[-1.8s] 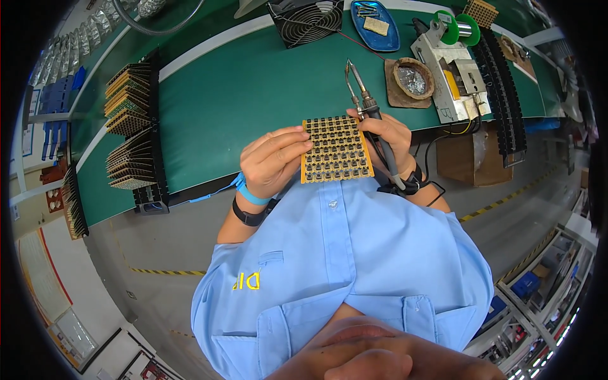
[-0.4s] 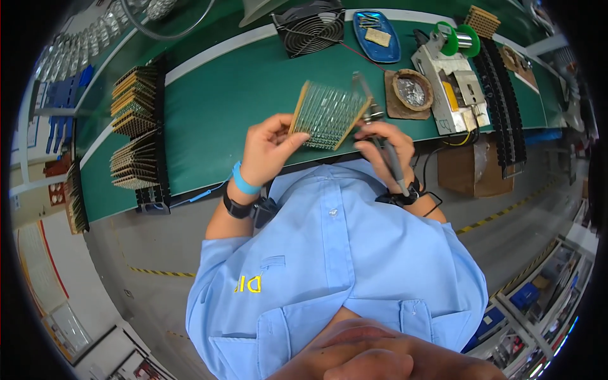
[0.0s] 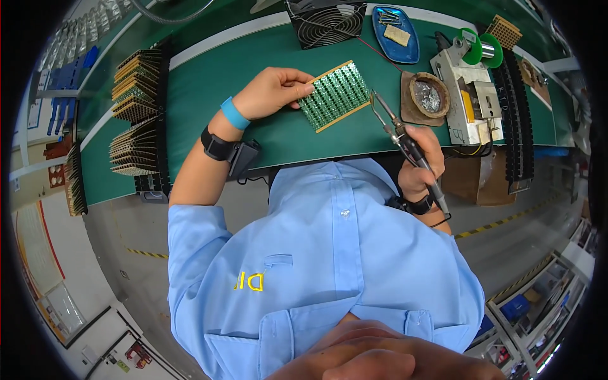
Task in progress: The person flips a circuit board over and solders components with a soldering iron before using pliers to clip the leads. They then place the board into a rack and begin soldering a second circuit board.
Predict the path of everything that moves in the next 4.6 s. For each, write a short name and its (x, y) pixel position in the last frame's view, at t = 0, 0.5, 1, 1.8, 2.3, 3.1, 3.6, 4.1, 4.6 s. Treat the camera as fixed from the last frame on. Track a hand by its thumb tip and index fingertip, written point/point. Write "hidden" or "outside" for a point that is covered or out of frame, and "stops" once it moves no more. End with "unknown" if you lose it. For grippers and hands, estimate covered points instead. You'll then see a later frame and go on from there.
soldering iron with solder feed tube: (409, 148) (364, 138) (360, 141) (355, 137) (354, 139) (353, 139) (353, 139) (380, 146) (422, 158)
left hand: (310, 93)/(315, 86) (300, 90)/(314, 79) (299, 82)/(310, 73) (298, 80)/(310, 73) (299, 80)/(311, 71) (297, 80)/(309, 71) (297, 80)/(309, 71) (296, 78)/(307, 70) (295, 76)/(304, 68)
right hand: (418, 171)/(410, 126) (348, 151)/(358, 126) (345, 154)/(354, 125) (346, 135)/(350, 119) (343, 139)/(347, 125) (343, 141)/(348, 125) (343, 142)/(347, 125) (375, 148)/(379, 135) (413, 153)/(422, 142)

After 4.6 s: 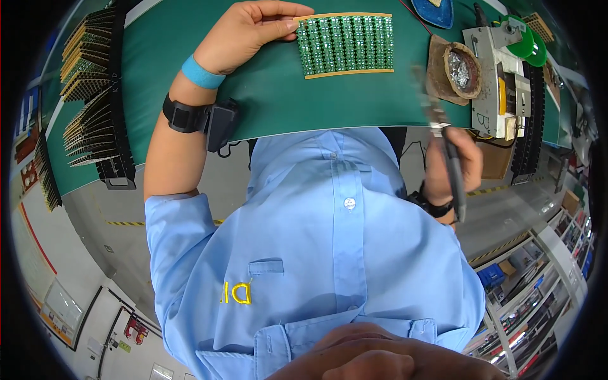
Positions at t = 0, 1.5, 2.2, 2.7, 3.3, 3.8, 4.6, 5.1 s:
soldering iron with solder feed tube: (446, 142) (373, 113) (472, 141) (380, 129) (385, 95) (389, 131) (386, 118) (386, 116)
right hand: (434, 134)/(450, 126) (359, 111)/(366, 96) (461, 132)/(475, 127) (367, 128)/(376, 112) (366, 92)/(379, 76) (374, 124)/(384, 116) (370, 113)/(382, 99) (371, 111)/(382, 99)

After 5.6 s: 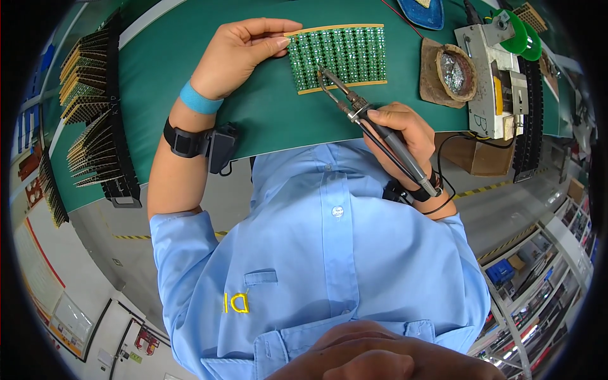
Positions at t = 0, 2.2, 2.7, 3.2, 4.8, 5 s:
soldering iron with solder feed tube: (379, 126) (379, 122) (392, 132) (466, 141) (380, 123) (380, 123)
right hand: (361, 125)/(373, 112) (363, 119)/(374, 107) (376, 127)/(390, 116) (455, 133)/(474, 134) (364, 119)/(376, 108) (364, 120)/(376, 110)

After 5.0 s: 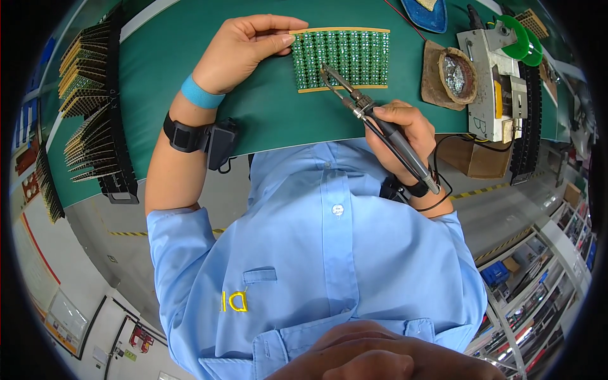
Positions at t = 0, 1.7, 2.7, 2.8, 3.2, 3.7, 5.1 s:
soldering iron with solder feed tube: (382, 123) (382, 125) (404, 140) (386, 133) (381, 127) (415, 142) (418, 108)
right hand: (366, 119)/(379, 110) (365, 118)/(378, 111) (393, 132)/(407, 122) (374, 129)/(385, 118) (366, 121)/(377, 110) (403, 133)/(418, 127) (403, 103)/(422, 93)

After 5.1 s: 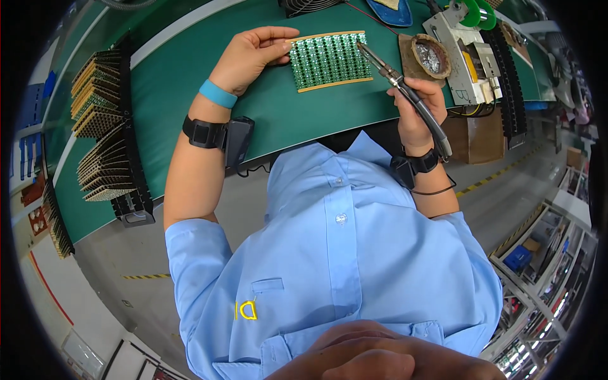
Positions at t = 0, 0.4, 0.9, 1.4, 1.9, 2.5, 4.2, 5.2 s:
soldering iron with solder feed tube: (407, 93) (401, 99) (392, 116) (382, 113) (381, 116) (393, 109) (395, 129) (393, 112)
left hand: (290, 43)/(296, 33) (287, 47)/(294, 37) (283, 51)/(290, 43) (283, 52)/(292, 44) (284, 52)/(295, 42) (281, 52)/(290, 42) stops
right hand: (393, 93)/(406, 79) (390, 97)/(402, 85) (382, 117)/(390, 102) (373, 118)/(379, 100) (367, 116)/(371, 99) (380, 107)/(387, 92) (381, 128)/(388, 116) (380, 113)/(386, 99)

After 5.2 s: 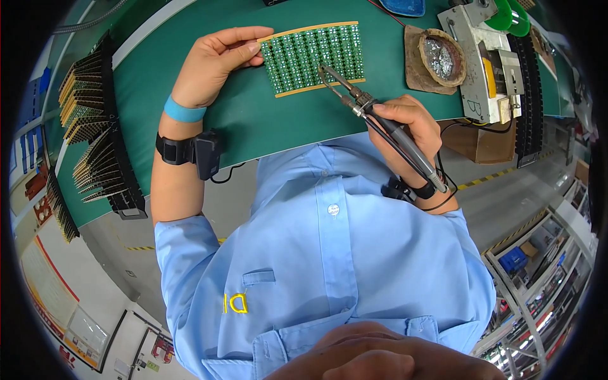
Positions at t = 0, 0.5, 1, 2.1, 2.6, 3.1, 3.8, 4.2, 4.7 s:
soldering iron with solder feed tube: (385, 123) (381, 117) (380, 116) (461, 139) (380, 115) (379, 115) (377, 114) (378, 115) (387, 123)
right hand: (370, 119)/(377, 108) (365, 113)/(373, 100) (360, 115)/(372, 101) (443, 115)/(461, 108) (366, 111)/(374, 99) (363, 108)/(373, 98) (362, 110)/(372, 99) (362, 109)/(372, 99) (373, 116)/(382, 105)

